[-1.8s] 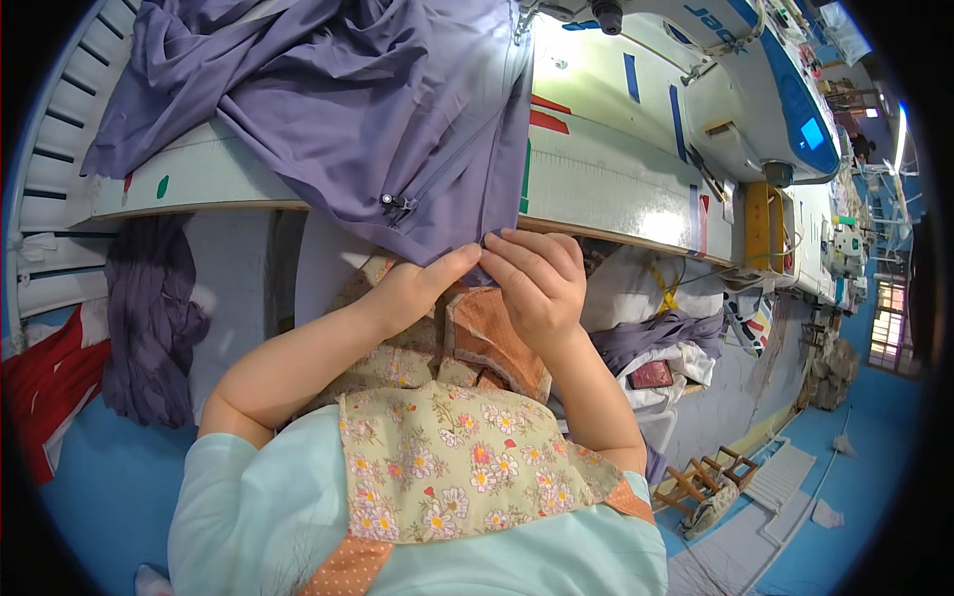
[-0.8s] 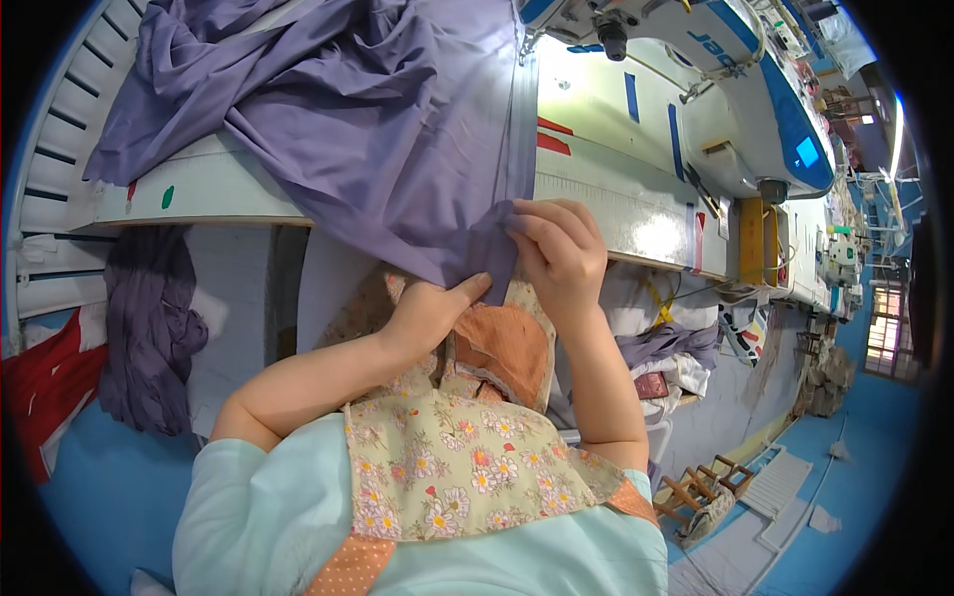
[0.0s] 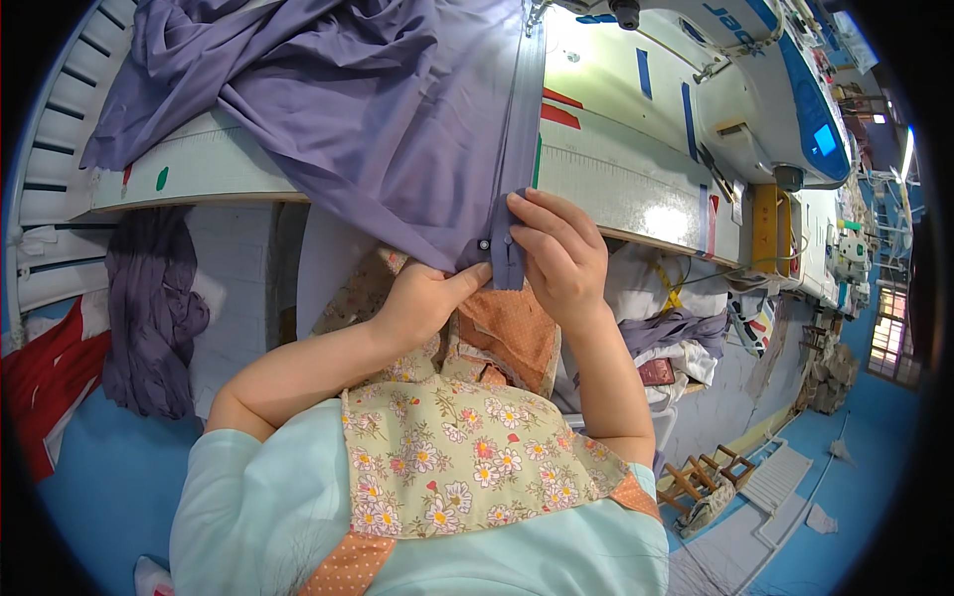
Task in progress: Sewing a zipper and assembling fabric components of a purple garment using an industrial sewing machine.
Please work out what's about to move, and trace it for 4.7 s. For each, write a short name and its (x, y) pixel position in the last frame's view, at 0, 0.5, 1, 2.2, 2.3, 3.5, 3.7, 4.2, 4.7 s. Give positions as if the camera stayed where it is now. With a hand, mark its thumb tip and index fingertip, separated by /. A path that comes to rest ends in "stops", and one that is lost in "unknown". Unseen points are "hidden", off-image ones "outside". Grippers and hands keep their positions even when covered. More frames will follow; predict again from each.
purple garment: (358, 112) (360, 100) (356, 58) (348, 6) (346, 7) (346, 6) outside outside outside
purple zipper: (519, 156) (519, 150) (521, 105) (527, 92) (527, 93) (522, 60) (529, 45) (533, 50) (536, 62)
left hand: (485, 269)/(496, 255) (486, 268)/(497, 254) (483, 189)/(510, 163) (491, 67)/(519, 61) (490, 67)/(517, 60) (521, 90)/(522, 67) (524, 60)/(515, 51) (519, 72)/(509, 61) (521, 102)/(526, 90)
right hand: (523, 244)/(520, 232) (517, 234)/(507, 212) (515, 235)/(505, 212) (549, 115)/(533, 92) (551, 114)/(533, 91) (543, 89)/(539, 82) (542, 88)/(556, 75) (539, 87)/(543, 75) (549, 75)/(551, 61)

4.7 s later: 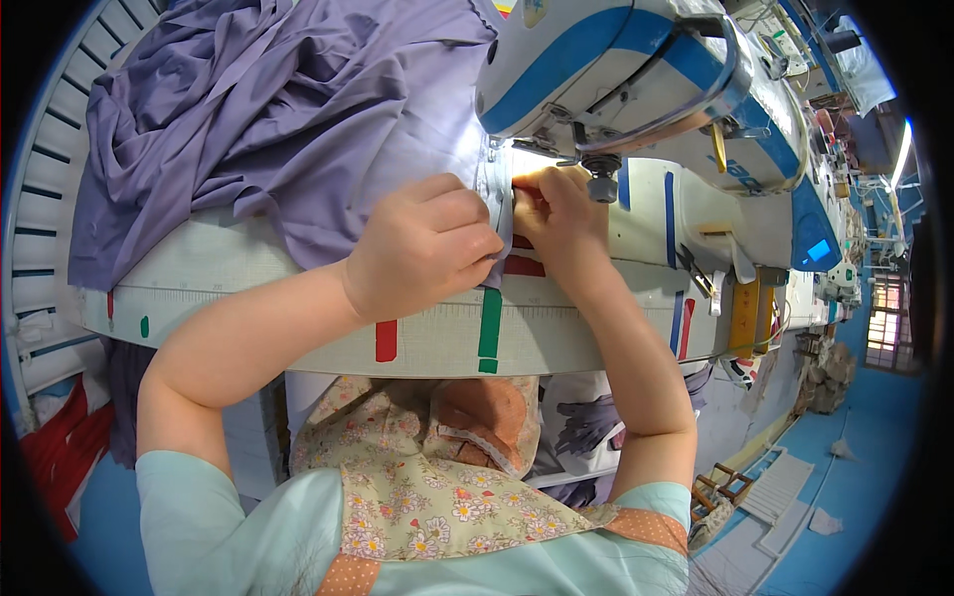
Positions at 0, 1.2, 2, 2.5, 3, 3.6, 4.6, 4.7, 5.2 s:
purple garment: (298, 131) (292, 144) (298, 154) (299, 153) (300, 147) (296, 132) (300, 119) (299, 115) (281, 121)
purple zipper: (499, 194) (497, 187) (492, 205) (491, 209) (490, 204) (494, 182) (493, 156) (491, 144) (489, 118)
left hand: (482, 254)/(486, 247) (480, 265)/(489, 258) (436, 301)/(461, 284) (439, 301)/(457, 290) (431, 309)/(464, 289) (443, 267)/(476, 252) (443, 208)/(484, 187) (448, 198)/(484, 179) (453, 170)/(468, 163)
right hand: (516, 194)/(518, 178) (546, 172)/(556, 134) (513, 266)/(498, 249) (507, 276)/(493, 254) (499, 290)/(489, 265) (515, 258)/(501, 232) (521, 215)/(504, 192) (524, 211)/(508, 188) (527, 198)/(519, 167)

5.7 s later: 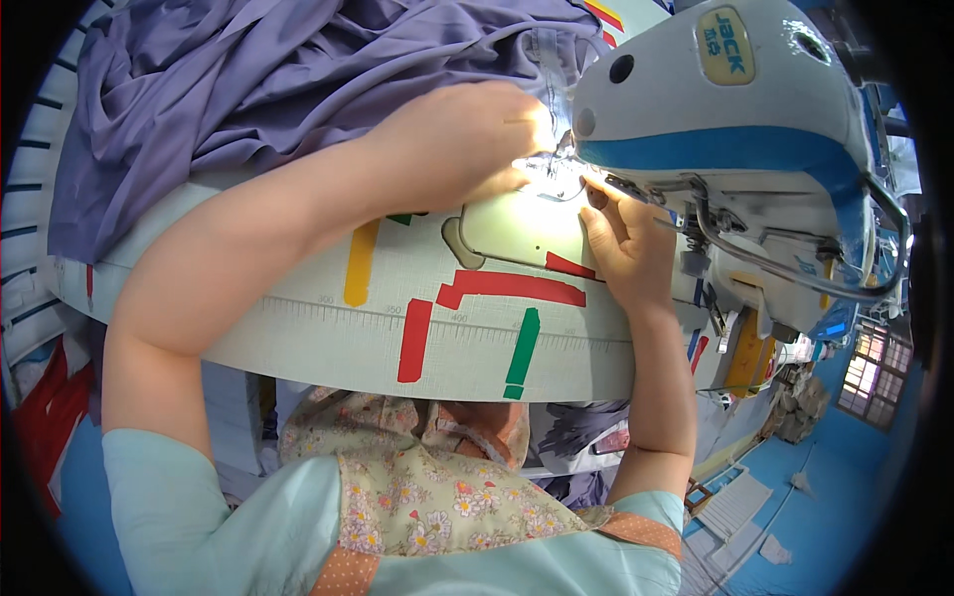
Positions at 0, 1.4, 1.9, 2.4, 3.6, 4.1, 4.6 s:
purple garment: (283, 82) (133, 347) (153, 410) (161, 492) outside (138, 492) (189, 507)
left hand: (510, 161)/(527, 144) (181, 453)/(173, 430) (187, 516)/(171, 512) unknown
right hand: (586, 215)/(590, 184) (245, 408)/(195, 396) (123, 297)/(100, 303) (257, 415)/(243, 402) (180, 544)/(151, 534) (180, 424)/(168, 414) (130, 507)/(108, 494)

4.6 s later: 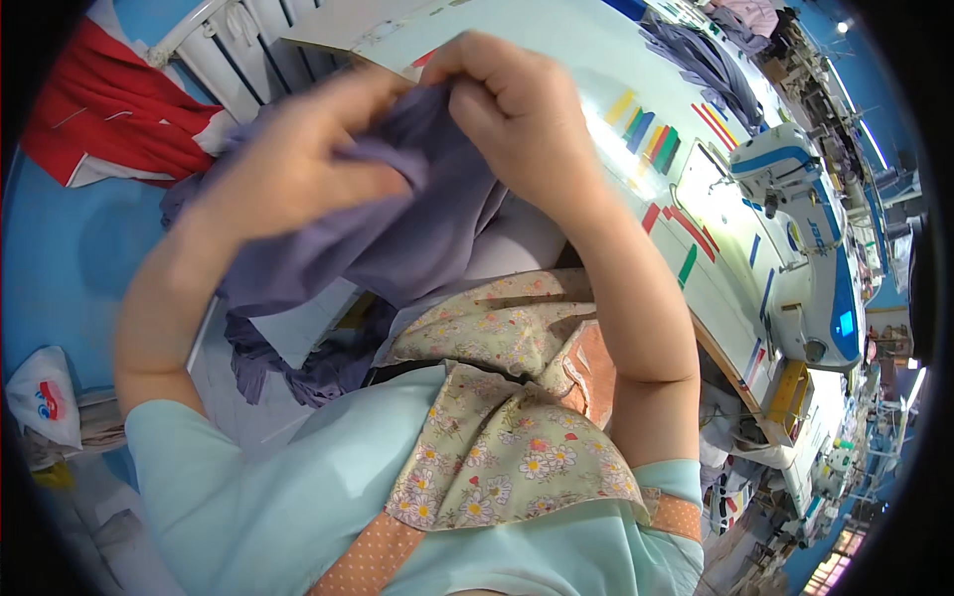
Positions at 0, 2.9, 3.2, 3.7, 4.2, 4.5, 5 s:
purple garment: (395, 209) (512, 220) (517, 300) (564, 309) (578, 310) (625, 317) (693, 264)
left hand: (354, 134)/(379, 89) outside (399, 47)/(409, 50) (619, 193)/(647, 169) (602, 252)/(613, 240) (534, 283)/(555, 261) outside
right hand: (458, 101)/(447, 77) (712, 393)/(708, 388) (717, 427)/(720, 416) (690, 342)/(690, 318) (675, 304)/(690, 291) (788, 300)/(793, 288) (813, 441)/(824, 429)

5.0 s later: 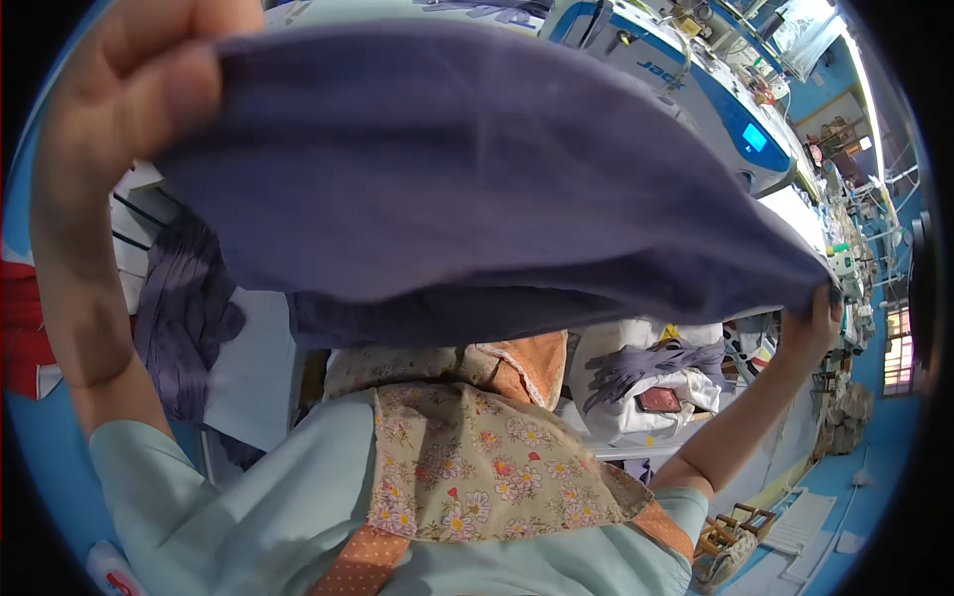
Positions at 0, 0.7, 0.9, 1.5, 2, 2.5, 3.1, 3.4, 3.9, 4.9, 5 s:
purple garment: (470, 194) (413, 195) (423, 192) (439, 180) (446, 174) (449, 170) (449, 137) (448, 151) (435, 179) stops
left hand: (142, 148)/(168, 107) (300, 83)/(296, 81) (447, 120)/(456, 104) (486, 157)/(515, 127) (488, 151)/(521, 124) (489, 142)/(520, 122) (568, 232)/(591, 211) (553, 297)/(559, 296) (524, 310)/(526, 307) (463, 250)/(484, 248) (462, 254)/(483, 252)
right hand: (794, 281)/(801, 262) (510, 146)/(532, 156) (516, 140)/(544, 154) (540, 163)/(530, 139) (541, 152)/(528, 129) (550, 145)/(539, 131) (600, 220)/(581, 176) (580, 267)/(568, 215) (542, 320)/(552, 313) (571, 289)/(570, 280) (576, 290)/(573, 280)

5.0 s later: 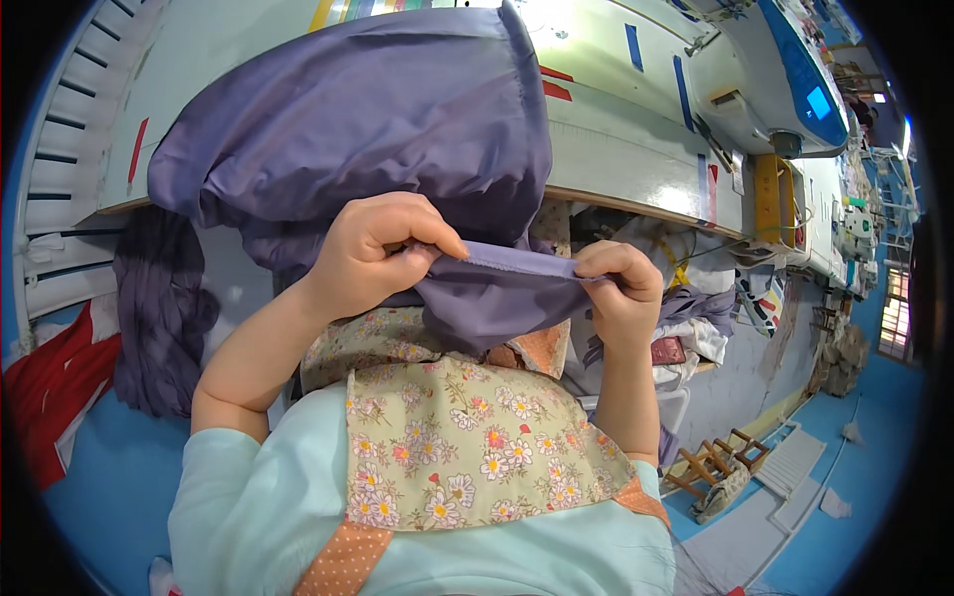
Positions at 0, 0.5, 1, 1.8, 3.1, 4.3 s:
left hand: (424, 251)/(452, 248) (417, 260)/(443, 260) (415, 253)/(441, 252) (428, 241)/(436, 241) (425, 197)/(436, 186) (463, 247)/(510, 229)
right hand: (580, 277)/(577, 270) (585, 269)/(582, 266) (580, 280)/(579, 258) (599, 267)/(596, 261) (477, 346)/(468, 319) (578, 326)/(591, 299)

